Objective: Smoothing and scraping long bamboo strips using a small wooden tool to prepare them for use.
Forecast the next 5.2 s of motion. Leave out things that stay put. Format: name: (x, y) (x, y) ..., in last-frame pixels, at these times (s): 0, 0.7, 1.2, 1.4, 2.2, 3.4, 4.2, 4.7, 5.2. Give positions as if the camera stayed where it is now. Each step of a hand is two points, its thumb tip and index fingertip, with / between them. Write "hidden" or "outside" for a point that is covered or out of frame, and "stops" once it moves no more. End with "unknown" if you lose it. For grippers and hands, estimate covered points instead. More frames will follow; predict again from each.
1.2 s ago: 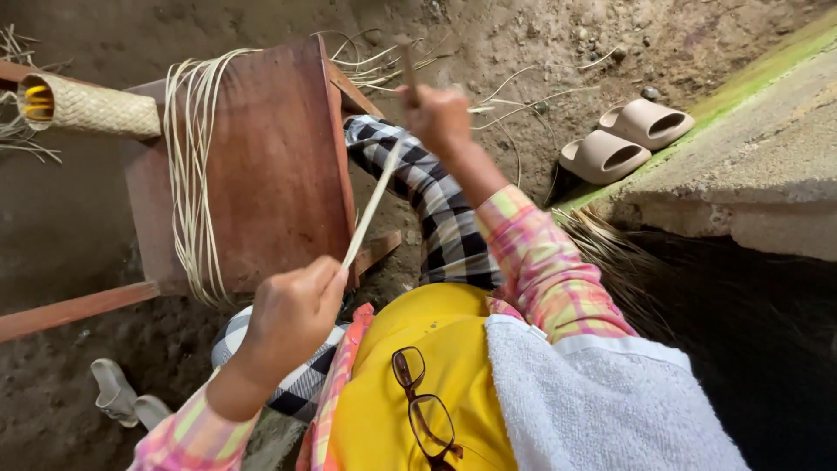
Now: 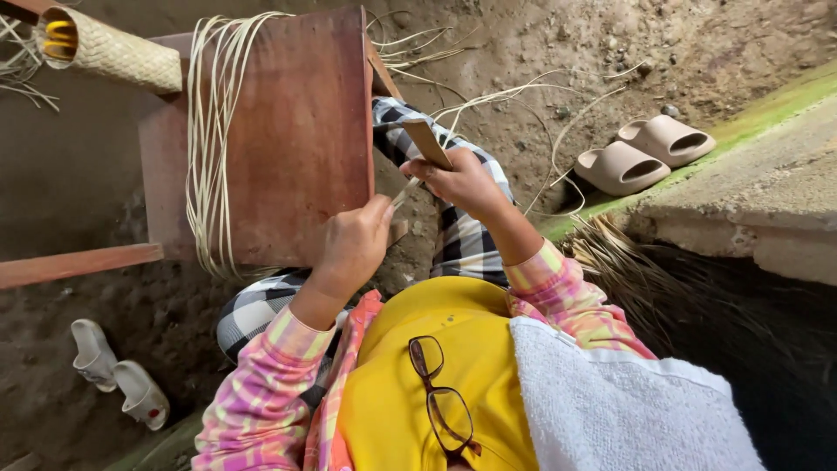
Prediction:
flat wooden scraper: (426, 144) (448, 169) (373, 177) (393, 112) hidden (539, 35) (394, 133) (489, 62) (611, 77)
small bunch of bamboo strips: (408, 190) (408, 196) (449, 150) (383, 214) (466, 160) (287, 243) (346, 211) (310, 320) (220, 393)
left hand: (390, 212)/(386, 218) (388, 209)/(396, 219) (377, 239)/(374, 259) (363, 272)/(368, 284) (388, 228)/(394, 225) unknown
right hand: (405, 164)/(420, 184) (418, 188)/(410, 188) (372, 191)/(398, 197) (397, 138)/(406, 149) (394, 203)/(382, 194) (521, 48)/(522, 68) (388, 141)/(402, 153) (482, 64)/(486, 92) (600, 81)/(598, 106)

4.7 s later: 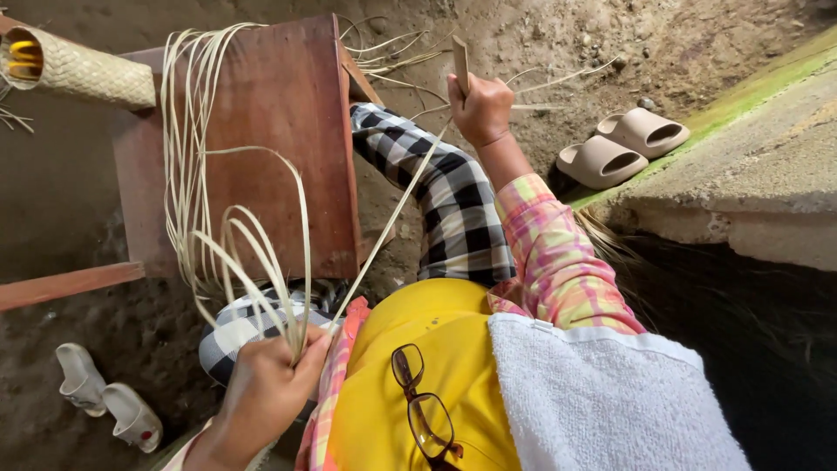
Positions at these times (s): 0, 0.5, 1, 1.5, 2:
flat wooden scraper: (460, 69) (580, 78) (598, 89) (541, 135) (478, 189)
small bunch of bamboo strips: (296, 334) (207, 415) (190, 358) (236, 328) (262, 309)
left hand: (322, 349)/(324, 345) (242, 441)/(245, 435) (226, 392)/(235, 398) (261, 355)/(265, 346) (280, 337)/(280, 328)
right hand: (454, 71)/(459, 99) (569, 83)/(570, 107) (584, 103)/(589, 118) (526, 132)/(518, 146) (465, 197)/(461, 215)

